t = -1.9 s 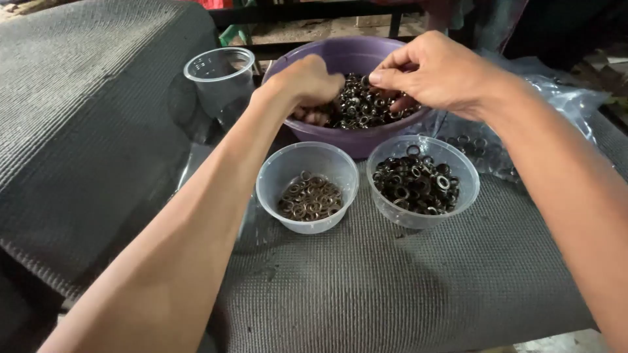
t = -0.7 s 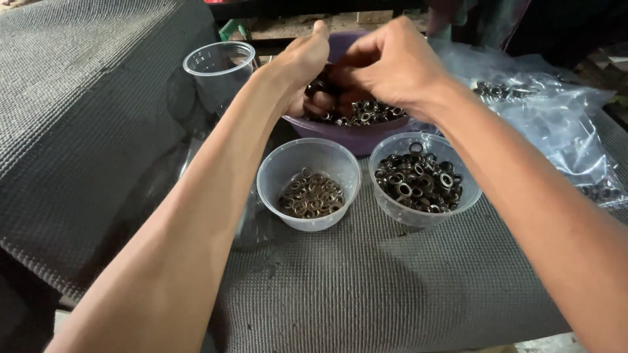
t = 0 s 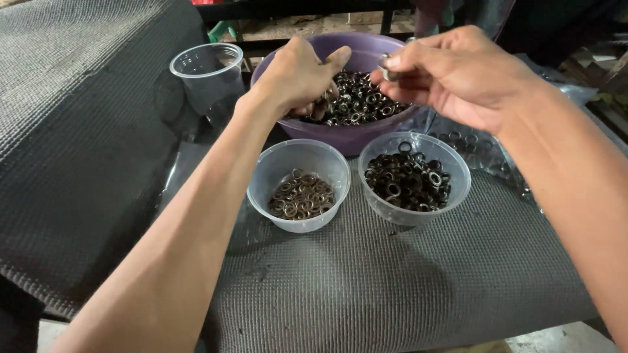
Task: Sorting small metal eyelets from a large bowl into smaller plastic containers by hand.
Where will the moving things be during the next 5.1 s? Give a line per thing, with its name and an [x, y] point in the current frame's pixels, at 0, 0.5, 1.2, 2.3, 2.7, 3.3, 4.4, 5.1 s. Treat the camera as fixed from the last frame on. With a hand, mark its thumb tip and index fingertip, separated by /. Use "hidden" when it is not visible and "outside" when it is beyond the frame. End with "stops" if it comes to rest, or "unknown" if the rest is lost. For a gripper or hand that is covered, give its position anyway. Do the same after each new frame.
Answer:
dark metal eyelet: [390, 68] [419, 97] [418, 117] [434, 126] [430, 128] [437, 134] [324, 94] [421, 110]
left hand: [348, 50]/[316, 92] [412, 81]/[396, 107] [413, 122]/[410, 136] [397, 155]/[399, 162] [422, 133]/[420, 146] [431, 141]/[438, 115] [317, 99]/[328, 101] [414, 116]/[426, 112]
right hand: [388, 67]/[381, 71] [418, 93]/[415, 100] [426, 123]/[414, 124] [445, 127]/[429, 133] [435, 130]/[423, 128] [449, 140]/[437, 126] [329, 149]/[316, 136] [462, 113]/[452, 112]

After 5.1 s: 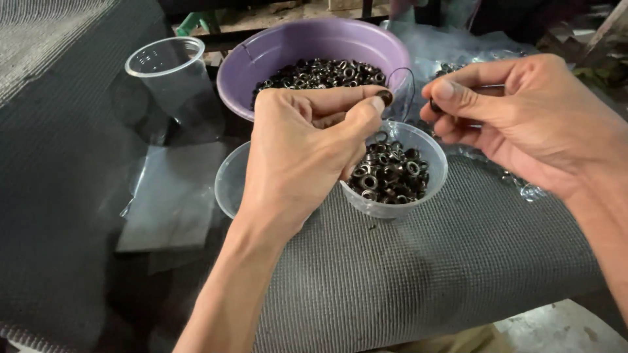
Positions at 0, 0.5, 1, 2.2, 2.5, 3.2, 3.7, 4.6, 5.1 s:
handful of dark metal eyelets: hidden [309, 155] [261, 169] [216, 167] [223, 175] [238, 192] hidden hidden hidden
dark metal eyelet: hidden hidden hidden [282, 111] [377, 96] hidden hidden hidden hidden
left hand: [376, 105]/[391, 100] [301, 68]/[359, 116] [212, 83]/[294, 147] [249, 110]/[253, 132] [322, 112]/[333, 135] [173, 101]/[257, 131] [265, 97]/[265, 159] [274, 125]/[293, 140] [268, 122]/[292, 140]
right hand: [432, 98]/[422, 97] [387, 130]/[389, 123] [263, 145]/[246, 151] [294, 116]/[287, 117] [383, 101]/[377, 106] [228, 178]/[209, 191] [261, 129]/[259, 126] [284, 127]/[278, 111] [279, 124]/[276, 117]

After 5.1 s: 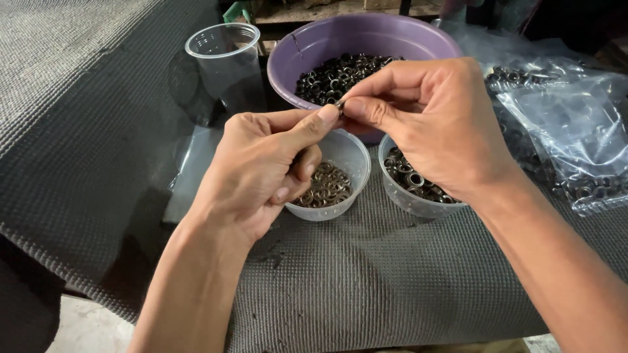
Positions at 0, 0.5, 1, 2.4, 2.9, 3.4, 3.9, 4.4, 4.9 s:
dark metal eyelet: [339, 109] [326, 107] [329, 100] [313, 103] [315, 99] [326, 111] [313, 101] [305, 107] [318, 106]
left hand: [332, 109]/[351, 129] [316, 106]/[327, 122] [302, 97]/[310, 117] [315, 109]/[317, 111] [316, 105]/[318, 106] [313, 113]/[331, 128] [304, 106]/[302, 137] [297, 107]/[308, 131] [311, 107]/[321, 123]
right hand: [342, 111]/[340, 104] [330, 110]/[327, 107] [337, 103]/[335, 98] [320, 110]/[313, 99] [326, 101]/[319, 90] [334, 107]/[334, 98] [350, 105]/[347, 80] [296, 127]/[288, 104] [312, 128]/[311, 102]

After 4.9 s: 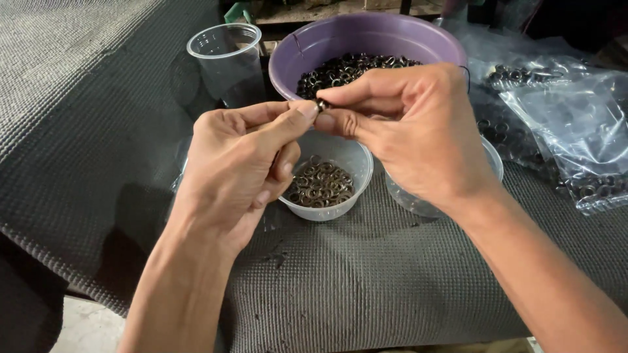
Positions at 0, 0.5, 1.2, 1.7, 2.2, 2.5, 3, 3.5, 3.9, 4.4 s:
handful of dark metal eyelets: hidden hidden hidden [305, 152] [315, 152] [317, 154] hidden hidden hidden [370, 140]
dark metal eyelet: [321, 104] [334, 95] hidden hidden hidden hidden hidden hidden hidden hidden
dark metal eyelet: hidden hidden hidden hidden hidden hidden [352, 91] [407, 84] hidden hidden
left hand: [314, 105]/[324, 122] [305, 97]/[320, 113] [333, 82]/[344, 90] [301, 104]/[322, 103] [294, 103]/[328, 111] [290, 100]/[329, 106] [340, 95]/[352, 102] [383, 96]/[380, 122] [410, 111]/[415, 129] [356, 84]/[409, 101]
right hand: [315, 126]/[314, 100] [335, 100]/[320, 91] [426, 105]/[431, 83] [446, 109]/[441, 95] [326, 134]/[308, 124] [323, 119]/[316, 122] [336, 101]/[354, 88] [404, 96]/[412, 72] [456, 109]/[443, 96] [441, 70]/[438, 59]

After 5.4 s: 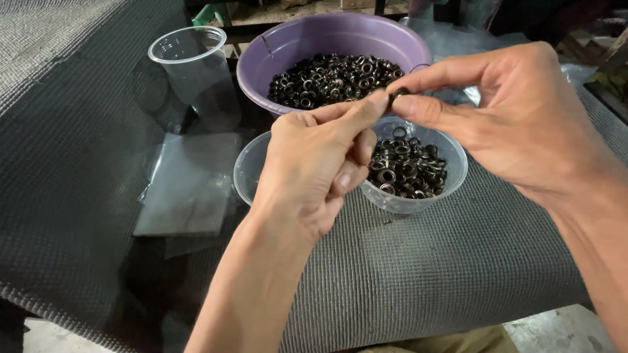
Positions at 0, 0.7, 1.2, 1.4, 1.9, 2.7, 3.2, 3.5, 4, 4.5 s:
handful of dark metal eyelets: hidden [335, 151] [327, 142] [323, 143] [312, 155] [332, 153] [345, 152] [331, 144] [323, 140] [240, 149]
dark metal eyelet: hidden hidden hidden [341, 122] [424, 109] [398, 113] hidden hidden hidden hidden
left hand: [383, 96]/[391, 115] [327, 81]/[368, 100] [291, 92]/[359, 83] [287, 93]/[347, 87] [278, 104]/[347, 97] [383, 109]/[387, 101] [337, 81]/[373, 95] [299, 96]/[361, 79] [286, 96]/[351, 70] [180, 122]/[248, 71]
right hand: [391, 103]/[388, 87] [408, 89]/[410, 72] [344, 139]/[327, 121] [333, 125]/[328, 123] [406, 129]/[424, 89] [417, 103]/[422, 84] [402, 103]/[406, 94] [389, 94]/[383, 82] [354, 117]/[354, 121] [269, 111]/[270, 103]

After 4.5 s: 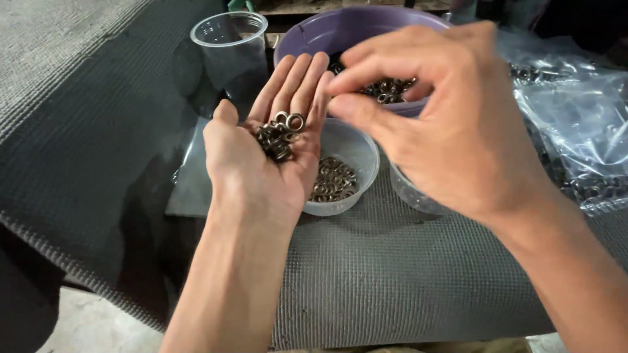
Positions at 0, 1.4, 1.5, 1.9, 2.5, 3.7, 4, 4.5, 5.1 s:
handful of dark metal eyelets: [279, 137] [281, 135] [295, 142] [304, 143] [296, 139] [274, 143] [280, 149] [284, 151] [268, 149]
left hand: [223, 106]/[294, 59] [216, 106]/[287, 59] [236, 99]/[308, 64] [249, 103]/[324, 67] [253, 100]/[318, 57] [223, 111]/[286, 62] [231, 115]/[294, 68] [236, 113]/[300, 69] [211, 123]/[280, 68]
right hand: [324, 100]/[327, 91] [300, 89]/[306, 89] [290, 123]/[274, 108] [291, 104]/[288, 116] [312, 150]/[307, 146] [280, 133]/[274, 127] [287, 133]/[291, 139] [292, 147]/[275, 140] [325, 87]/[333, 79]

